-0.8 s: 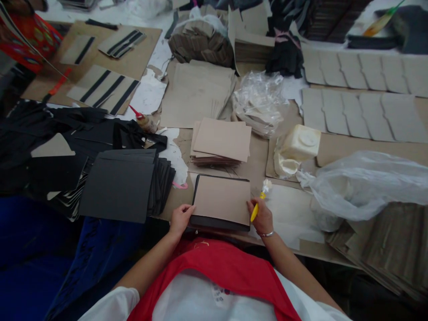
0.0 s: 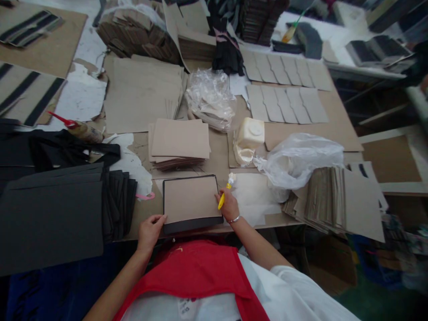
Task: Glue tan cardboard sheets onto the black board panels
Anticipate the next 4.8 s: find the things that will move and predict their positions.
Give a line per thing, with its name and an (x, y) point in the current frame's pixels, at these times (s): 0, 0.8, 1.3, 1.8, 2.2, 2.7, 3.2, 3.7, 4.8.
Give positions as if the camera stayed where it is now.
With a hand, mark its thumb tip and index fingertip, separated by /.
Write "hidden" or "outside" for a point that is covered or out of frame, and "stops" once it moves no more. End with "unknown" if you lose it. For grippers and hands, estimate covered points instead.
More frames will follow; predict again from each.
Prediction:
yellow glue brush: (225, 193) (224, 191) (220, 191) (221, 188) (222, 190) (225, 188) (194, 184) (228, 183) (240, 214)
left hand: (166, 215)/(165, 219) (164, 215)/(165, 218) (165, 215)/(163, 219) (166, 216)/(164, 220) (166, 215)/(165, 219) (163, 215)/(159, 212) (196, 212)/(195, 202) (197, 212)/(197, 202) (220, 215)/(221, 211)
right hand: (217, 195)/(219, 192) (214, 194)/(218, 191) (214, 194)/(217, 192) (215, 195)/(216, 194) (216, 194)/(216, 193) (215, 193)/(219, 189) (189, 179)/(187, 182) (222, 180)/(223, 181) (234, 217)/(232, 214)

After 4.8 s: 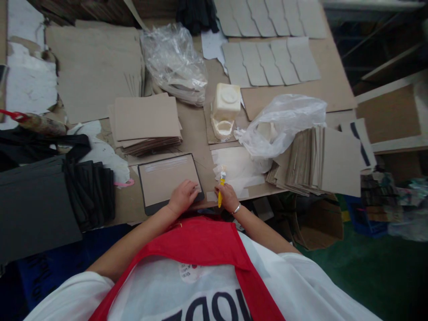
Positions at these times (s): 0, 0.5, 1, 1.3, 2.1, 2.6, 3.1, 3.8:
yellow glue brush: (221, 188) (218, 187) (201, 166) (193, 152) (193, 149) (190, 163) (153, 174) (149, 176)
black board panel: (33, 212) (33, 212) (33, 212) (33, 212) (33, 212) (33, 212) (55, 204) (88, 209)
white fabric strip: hidden (224, 188) (176, 175) (160, 165) stops
left hand: (197, 190)/(198, 186) (199, 190)/(200, 186) (164, 174)/(167, 175) (141, 170)/(144, 174) (141, 168)/(140, 172) (152, 187)/(144, 173) outside unknown
right hand: (215, 191)/(213, 189) (212, 190)/(211, 187) (191, 175)/(194, 168) (185, 159)/(187, 154) (185, 156)/(188, 150) (190, 170)/(184, 167) (147, 184)/(141, 178) (133, 185)/(138, 177)

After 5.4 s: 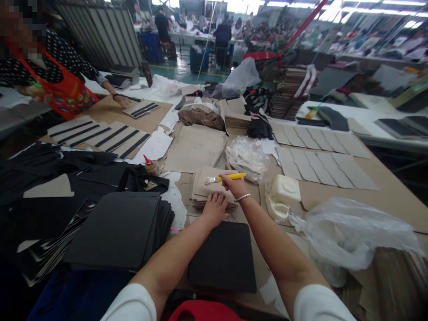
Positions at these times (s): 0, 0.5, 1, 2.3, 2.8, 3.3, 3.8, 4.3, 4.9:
yellow glue brush: (226, 178) (233, 167) (258, 198) (244, 196) (233, 198) (281, 238) (268, 257) (260, 252) (257, 250)
tan cardboard sheet: (214, 182) (214, 182) (214, 182) hidden hidden (229, 222) (226, 248) (222, 247) (221, 247)
left hand: (228, 214)/(229, 197) (229, 215)/(228, 197) (232, 204)/(229, 196) unknown
right hand: (221, 175)/(220, 179) (228, 166)/(228, 171) (254, 197)/(251, 197) (234, 195)/(236, 193) (225, 198)/(226, 195) (267, 234)/(271, 233) (257, 254)/(259, 253) (249, 249)/(251, 248) (249, 250)/(250, 249)

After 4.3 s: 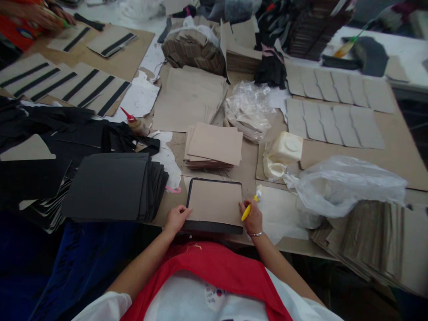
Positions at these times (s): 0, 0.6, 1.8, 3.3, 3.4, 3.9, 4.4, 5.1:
yellow glue brush: (251, 206) (248, 204) (239, 194) (279, 233) (282, 234) (278, 224) (264, 199) (245, 186)
white fabric strip: hidden hidden hidden hidden hidden (270, 224) (235, 201) (216, 187)
left hand: (190, 208)/(186, 216) (192, 209)/(187, 217) (199, 215)/(207, 210) (250, 233)/(248, 233) (256, 232)/(255, 230) (260, 218)/(266, 209) (215, 193)/(212, 194) (196, 183)/(193, 188)
right hand: (240, 204)/(243, 203) (240, 204)/(242, 203) (236, 194)/(233, 188) (276, 234)/(271, 229) (277, 232)/(272, 227) (271, 221)/(267, 218) (254, 201)/(256, 197) (236, 188)/(240, 183)

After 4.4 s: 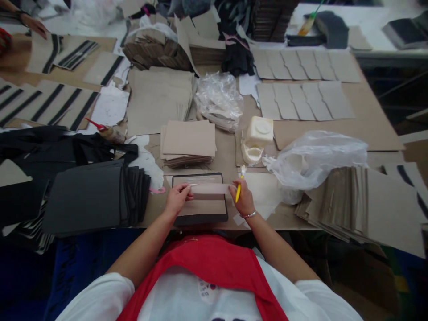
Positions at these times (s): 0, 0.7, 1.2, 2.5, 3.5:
yellow glue brush: (240, 184) (225, 175) (229, 178) (187, 186) (270, 158)
black board panel: (83, 198) (83, 198) (83, 198) (126, 202) (199, 199)
white fabric strip: (209, 189) (194, 180) (196, 181) (198, 182) hidden
left hand: (193, 186)/(192, 187) (178, 179)/(176, 185) (179, 182)/(177, 179) (95, 216)/(91, 207) (204, 222)/(211, 208)
right hand: (231, 187)/(234, 183) (216, 178)/(220, 172) (217, 180)/(220, 174) (172, 195)/(179, 181) (266, 155)/(263, 156)

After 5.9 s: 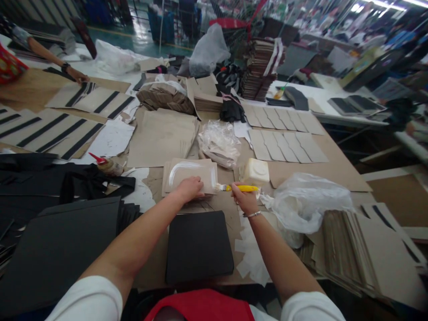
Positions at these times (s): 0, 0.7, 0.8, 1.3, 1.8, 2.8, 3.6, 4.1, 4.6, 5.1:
yellow glue brush: (237, 188) (211, 185) (205, 186) (214, 194) (249, 234) (234, 234) (233, 231) stops
tan cardboard sheet: (192, 177) (135, 169) (132, 175) (147, 195) (201, 227) (196, 240) stops
left hand: (202, 194)/(199, 189) (138, 198)/(134, 192) (130, 206)/(125, 200) (136, 229)/(127, 216) (183, 246)/(173, 235) (168, 260)/(166, 273) (170, 260)/(166, 274) (169, 258)/(166, 271) (169, 261)/(166, 272) (171, 262)/(166, 273)
right hand: (236, 182)/(234, 183) (201, 187)/(201, 183) (195, 190)/(196, 186) (201, 196)/(205, 192) (239, 231)/(242, 228) (224, 235)/(228, 232) (223, 233)/(226, 230) stops

